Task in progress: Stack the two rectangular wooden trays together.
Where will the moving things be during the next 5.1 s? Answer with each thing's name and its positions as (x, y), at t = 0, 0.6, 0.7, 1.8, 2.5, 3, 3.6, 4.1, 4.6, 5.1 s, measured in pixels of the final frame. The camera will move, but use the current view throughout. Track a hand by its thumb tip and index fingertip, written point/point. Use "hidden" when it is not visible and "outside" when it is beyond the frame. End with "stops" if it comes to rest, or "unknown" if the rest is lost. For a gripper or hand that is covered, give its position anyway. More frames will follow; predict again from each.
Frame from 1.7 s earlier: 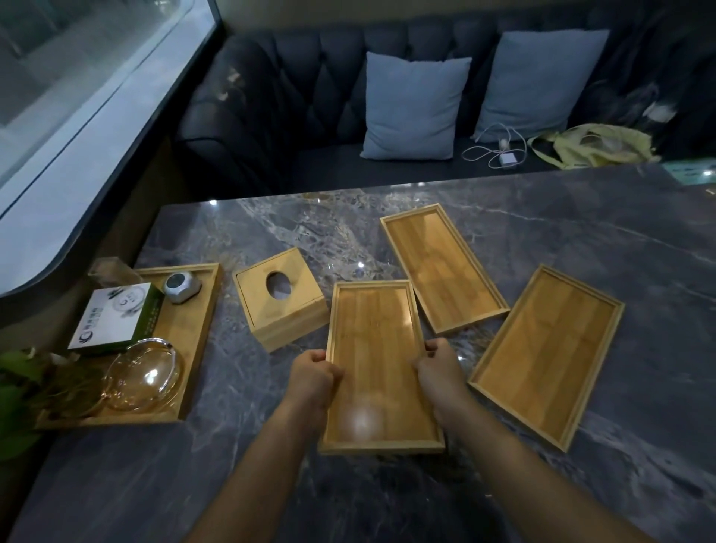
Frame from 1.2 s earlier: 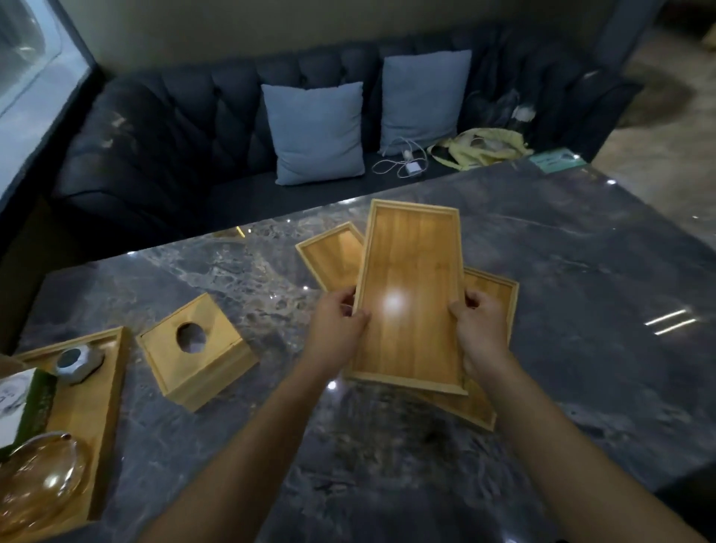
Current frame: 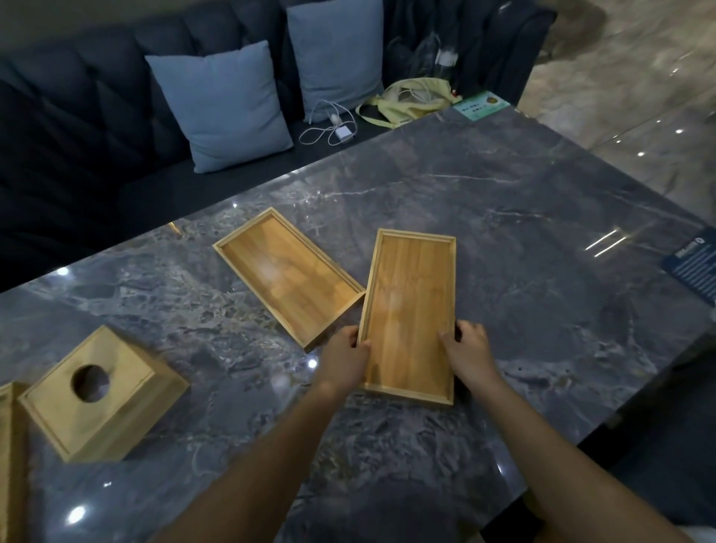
rectangular wooden tray: (411, 311) (434, 301) (435, 301) (435, 297) (447, 364) (447, 364) (447, 364) (447, 364) (447, 364) hidden
rectangular wooden tray: (289, 275) (289, 275) (289, 275) (289, 275) (282, 270) (287, 274) (408, 246) (436, 285) stops
left hand: (368, 340)/(373, 332) (406, 391)/(407, 353) (396, 383)/(402, 361) (389, 364)/(388, 337) (311, 298)/(271, 325) (266, 318)/(271, 315) (376, 289)/(379, 286) (405, 325)/(407, 333) (425, 345)/(408, 305) (410, 375)/(404, 359)
right hand: (442, 324)/(444, 323) (460, 375)/(469, 327) (468, 391)/(467, 349) (464, 338)/(465, 319) (314, 301)/(346, 263) (330, 272)/(337, 278) (461, 270)/(457, 287) (486, 313)/(481, 328) (463, 323)/(478, 299) (477, 375)/(482, 362)

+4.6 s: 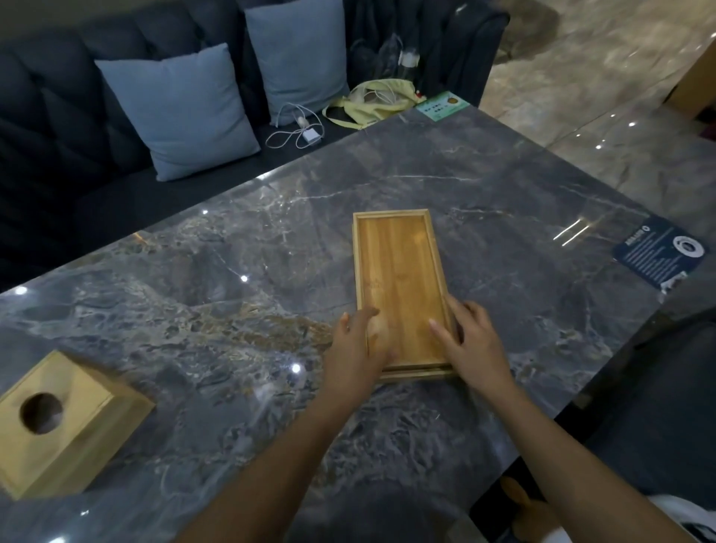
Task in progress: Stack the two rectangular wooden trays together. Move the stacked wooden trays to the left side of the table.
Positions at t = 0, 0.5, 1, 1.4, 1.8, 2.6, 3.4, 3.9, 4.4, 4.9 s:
rectangular wooden tray: (401, 287) (403, 292) (404, 295) (406, 293) (406, 293) (351, 264) outside outside outside (7, 538)
left hand: (394, 347)/(376, 308) (381, 377)/(375, 362) (378, 374)/(373, 365) (388, 348)/(354, 324) (370, 292)/(355, 290) (307, 271)/(308, 253) outside outside outside outside
right hand: (430, 323)/(444, 297) (447, 372)/(451, 359) (455, 376)/(459, 366) (470, 337)/(474, 326) (441, 292)/(435, 286) (396, 265)/(384, 254) (8, 468)/outside (36, 537)/(22, 527) (93, 469)/(81, 457) (80, 471)/(74, 454)

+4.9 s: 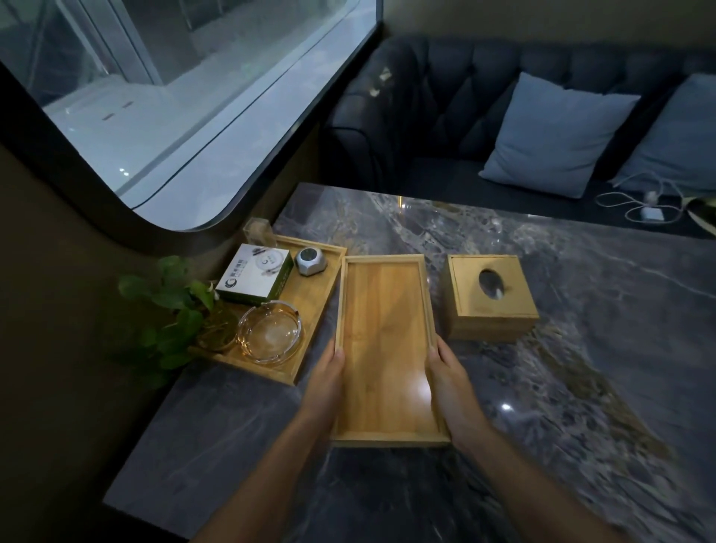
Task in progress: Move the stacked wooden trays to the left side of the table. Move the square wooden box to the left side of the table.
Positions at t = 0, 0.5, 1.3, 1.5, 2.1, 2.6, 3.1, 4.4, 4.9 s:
rectangular wooden tray: (387, 345) (387, 341) (360, 323) (352, 319) (351, 317) (353, 315) (350, 337) stops
square wooden tissue box: (491, 296) (491, 296) (491, 296) (491, 296) (491, 296) (491, 296) (491, 296) (340, 253) (195, 409)
left hand: (342, 344)/(341, 331) (349, 338)/(352, 327) (292, 379)/(314, 386) (279, 370)/(307, 376) (314, 378)/(317, 370) (315, 382)/(316, 372) (349, 312)/(350, 303) (340, 273)/(304, 252) (195, 430)/(164, 424)
right hand: (429, 343)/(419, 328) (422, 350)/(417, 335) (398, 333)/(392, 319) (391, 329)/(389, 318) (384, 335)/(387, 318) (376, 348)/(389, 317) (416, 305)/(417, 299) (363, 251)/(359, 236) (206, 399)/(201, 386)

